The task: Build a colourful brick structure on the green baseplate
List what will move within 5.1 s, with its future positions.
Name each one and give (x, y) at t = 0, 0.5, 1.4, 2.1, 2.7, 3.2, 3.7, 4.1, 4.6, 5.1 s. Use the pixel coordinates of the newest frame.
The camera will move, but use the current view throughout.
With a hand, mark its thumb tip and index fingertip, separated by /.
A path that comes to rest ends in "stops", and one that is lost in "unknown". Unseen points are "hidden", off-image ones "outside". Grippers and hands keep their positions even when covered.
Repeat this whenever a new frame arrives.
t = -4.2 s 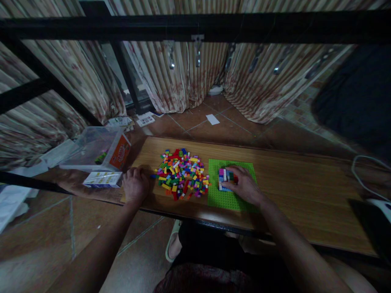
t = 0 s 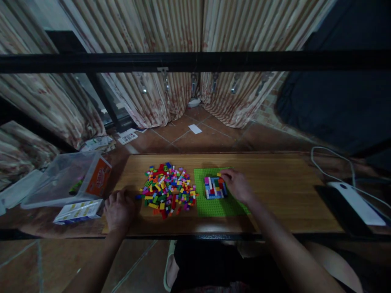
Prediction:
small pale brick: hidden hidden hidden hidden hidden (160, 184) (226, 184) (224, 179) (224, 178) (221, 176)
right hand: (223, 175)/(218, 175) (215, 177)/(212, 179) (212, 179)/(210, 181) (216, 203)/(217, 176) (193, 190)/(193, 183) (158, 192)/(158, 193) (227, 185)/(226, 184) (225, 177)/(224, 178) (223, 178)/(224, 176) (222, 173)/(221, 173)

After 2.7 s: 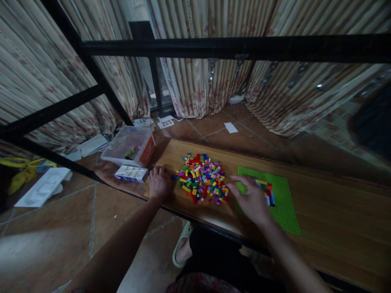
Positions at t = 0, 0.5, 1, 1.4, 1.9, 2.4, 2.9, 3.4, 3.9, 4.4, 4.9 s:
dark blue brick: hidden hidden hidden hidden hidden hidden hidden hidden (206, 159) (204, 160) (269, 191)
small pale brick: hidden (195, 170) (268, 191) (264, 185) (263, 185) (259, 181) (259, 181) hidden hidden hidden hidden
right hand: (231, 185)/(230, 179) (192, 176)/(192, 177) (270, 193)/(266, 191) (266, 184)/(263, 185) (262, 184)/(264, 183) (262, 179)/(260, 178) (261, 180)/(258, 181) (259, 173)/(256, 172) (206, 160)/(201, 154) (204, 163)/(200, 157) (273, 194)/(267, 186)

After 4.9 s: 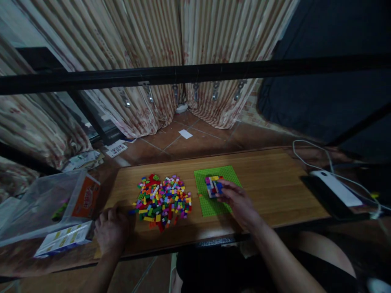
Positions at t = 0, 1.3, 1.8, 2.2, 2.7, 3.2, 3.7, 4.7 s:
dark blue brick: (219, 187) (224, 178) (226, 177) (222, 176) (220, 179) stops
right hand: (222, 188)/(218, 183) (222, 178)/(224, 182) (226, 178)/(226, 177) (220, 174)/(218, 175) (220, 175)/(218, 177) (224, 175)/(219, 176) (221, 180)/(219, 175) (223, 176)/(219, 175)

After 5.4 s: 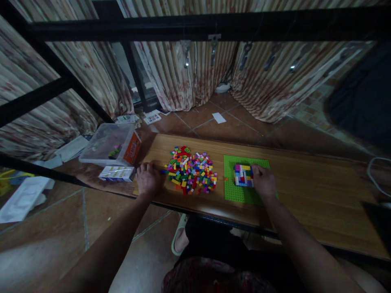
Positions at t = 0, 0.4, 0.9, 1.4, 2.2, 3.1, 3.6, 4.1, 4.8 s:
long red brick: hidden (190, 187) (186, 189) (202, 181) (261, 174) (256, 168) (257, 167) (257, 169) (256, 171)
right hand: (255, 166)/(250, 167) (229, 177)/(226, 172) (185, 192)/(187, 193) (200, 181)/(201, 185) (264, 178)/(265, 179) (258, 166)/(252, 165) (256, 165)/(253, 164) (255, 164)/(253, 164) (252, 167)/(250, 166)

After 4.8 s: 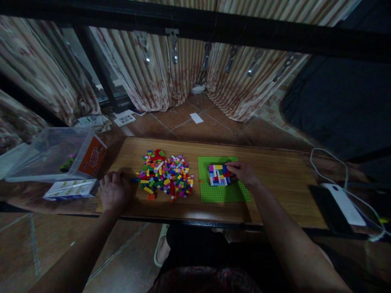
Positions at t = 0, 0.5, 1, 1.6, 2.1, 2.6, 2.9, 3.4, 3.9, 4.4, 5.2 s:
orange brick: (152, 196) (152, 196) (152, 196) (152, 196) (152, 196) (151, 198) (151, 198) (229, 175) (225, 170) stops
right hand: (225, 167)/(224, 166) (230, 169)/(229, 166) (227, 174)/(227, 170) (224, 173)/(219, 165) (216, 172)/(213, 165) (150, 204)/(147, 202) (151, 201)/(148, 200) (230, 178)/(227, 174) (227, 171)/(223, 169) (226, 171)/(222, 170) (230, 177)/(222, 170)

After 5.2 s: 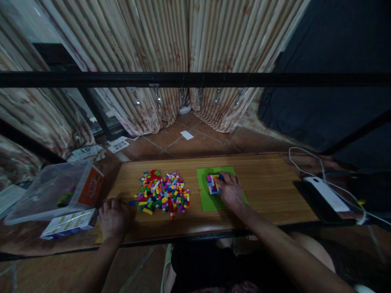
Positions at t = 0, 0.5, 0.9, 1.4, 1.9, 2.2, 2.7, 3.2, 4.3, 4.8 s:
small white brick: hidden hidden hidden hidden hidden hidden (157, 187) (223, 182) (217, 182) (218, 184)
right hand: (223, 185)/(214, 179) (194, 211)/(190, 209) (176, 219)/(175, 216) (177, 213)/(177, 212) (180, 189)/(179, 189) (163, 188)/(159, 185) (158, 189)/(156, 191) (224, 182)/(225, 182) (218, 180)/(219, 180) (219, 185)/(219, 179)

